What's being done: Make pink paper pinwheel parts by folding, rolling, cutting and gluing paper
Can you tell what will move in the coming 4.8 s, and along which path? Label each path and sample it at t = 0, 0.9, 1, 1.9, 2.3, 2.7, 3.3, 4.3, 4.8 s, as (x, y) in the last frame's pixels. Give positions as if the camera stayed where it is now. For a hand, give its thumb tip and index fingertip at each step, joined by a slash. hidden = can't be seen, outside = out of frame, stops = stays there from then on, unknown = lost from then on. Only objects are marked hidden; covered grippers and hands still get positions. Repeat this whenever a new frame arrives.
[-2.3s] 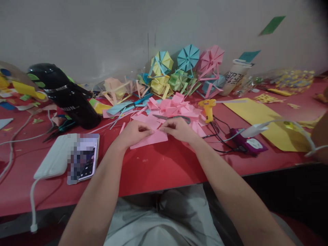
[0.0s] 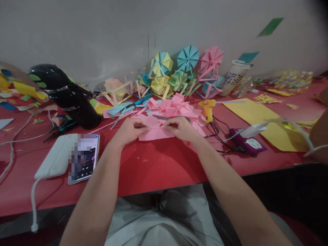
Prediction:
pink paper sheet: (156, 133) (156, 133) (156, 133) (158, 139) (158, 140) (156, 136) (156, 133) (156, 141) (155, 143)
left hand: (153, 130)/(150, 130) (147, 129)/(147, 128) (146, 128)/(147, 128) (156, 130)/(155, 133) (157, 132)/(156, 135) (153, 129)/(151, 133) (150, 127)/(150, 127) (156, 134)/(156, 133) (157, 135)/(156, 135)
right hand: (163, 127)/(161, 129) (164, 128)/(162, 130) (165, 128)/(163, 130) (160, 132)/(160, 134) (159, 133)/(160, 136) (160, 129)/(160, 132) (162, 129)/(159, 128) (159, 135)/(157, 136) (159, 137)/(157, 138)

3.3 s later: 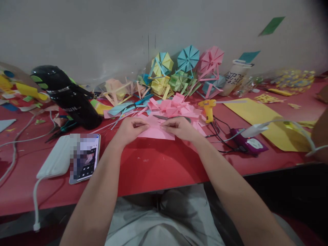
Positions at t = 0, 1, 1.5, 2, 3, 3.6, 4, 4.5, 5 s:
pink paper sheet: (156, 133) (156, 141) (156, 143) (156, 143) (157, 138) (157, 136) (157, 135) (156, 133) (156, 131)
left hand: (150, 127)/(151, 127) (156, 134)/(156, 133) (157, 135)/(156, 135) (155, 137)/(156, 135) (158, 132)/(155, 132) (156, 131)/(154, 130) (154, 131)/(152, 129) (153, 130)/(151, 125) (151, 128)/(150, 123)
right hand: (163, 129)/(160, 128) (159, 135)/(158, 136) (160, 137)/(157, 138) (159, 137)/(157, 138) (158, 131)/(160, 135) (159, 130)/(160, 133) (159, 130)/(160, 133) (160, 130)/(161, 130) (162, 128)/(164, 127)

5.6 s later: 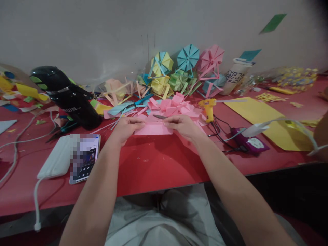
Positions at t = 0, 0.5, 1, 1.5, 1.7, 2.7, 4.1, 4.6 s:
pink paper sheet: (153, 128) (153, 127) (155, 131) (157, 133) (157, 133) (157, 134) (158, 145) (158, 145)
left hand: (147, 125)/(146, 122) (146, 124)/(145, 122) (151, 128)/(150, 126) (156, 130)/(156, 127) (157, 130)/(156, 127) (158, 131)/(156, 128) (147, 141)/(153, 143) (146, 144)/(149, 145)
right hand: (163, 125)/(161, 121) (165, 125)/(164, 122) (163, 129)/(163, 126) (161, 129)/(160, 127) (161, 129)/(159, 127) (162, 130)/(157, 128) (164, 139)/(159, 141) (166, 140)/(163, 142)

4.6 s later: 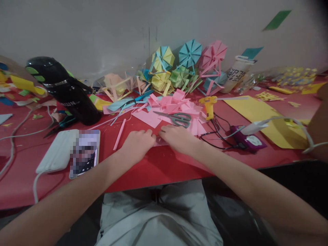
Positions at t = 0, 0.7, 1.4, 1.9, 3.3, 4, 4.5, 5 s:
left hand: (146, 140)/(149, 142) (144, 150)/(150, 140) (141, 140)/(148, 140) (146, 139)/(147, 141) (142, 140)/(147, 142) (143, 142)/(147, 143) (142, 147)/(146, 145) (141, 139)/(147, 141)
right hand: (166, 136)/(163, 138) (172, 145)/(161, 140) (169, 135)/(163, 138) (166, 141)/(163, 142) (168, 139)/(163, 139) (167, 144)/(164, 145) (169, 147)/(163, 142) (170, 139)/(163, 140)

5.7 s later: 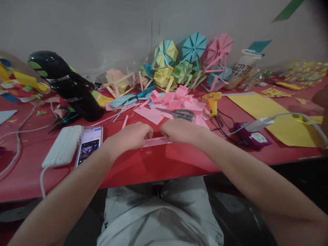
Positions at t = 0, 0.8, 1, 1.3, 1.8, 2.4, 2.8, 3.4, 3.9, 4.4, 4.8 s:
left hand: (141, 139)/(148, 141) (145, 143)/(148, 145) (144, 142)/(147, 144) (144, 141)/(149, 141) (144, 145)/(148, 147) (144, 139)/(149, 141) (144, 141)/(149, 141) (143, 139)/(148, 142) (144, 139)/(149, 141) (144, 140)/(149, 141) (144, 134)/(149, 138)
right hand: (171, 134)/(167, 137) (172, 145)/(167, 145) (174, 143)/(168, 143) (171, 138)/(166, 140) (170, 142)/(166, 143) (172, 137)/(166, 139) (173, 137)/(167, 140) (173, 138)/(168, 140) (172, 137)/(168, 140) (172, 137)/(168, 139) (169, 133)/(166, 134)

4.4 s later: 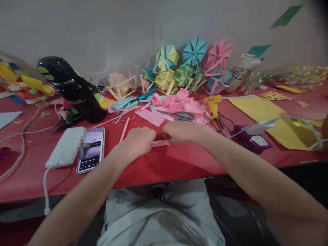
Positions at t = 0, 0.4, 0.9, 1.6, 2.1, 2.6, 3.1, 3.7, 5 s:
left hand: (146, 141)/(150, 142) (145, 136)/(150, 140) (148, 138)/(151, 140) (150, 139)/(152, 141) (148, 138)/(151, 141) (147, 137)/(153, 139) (147, 138)/(153, 140) (147, 142)/(155, 142) (162, 152)/(164, 138)
right hand: (173, 139)/(168, 141) (170, 135)/(167, 136) (171, 135)/(166, 137) (168, 138)/(167, 141) (168, 133)/(166, 137) (170, 135)/(164, 138) (172, 135)/(167, 139) (171, 133)/(165, 137) (168, 133)/(163, 132)

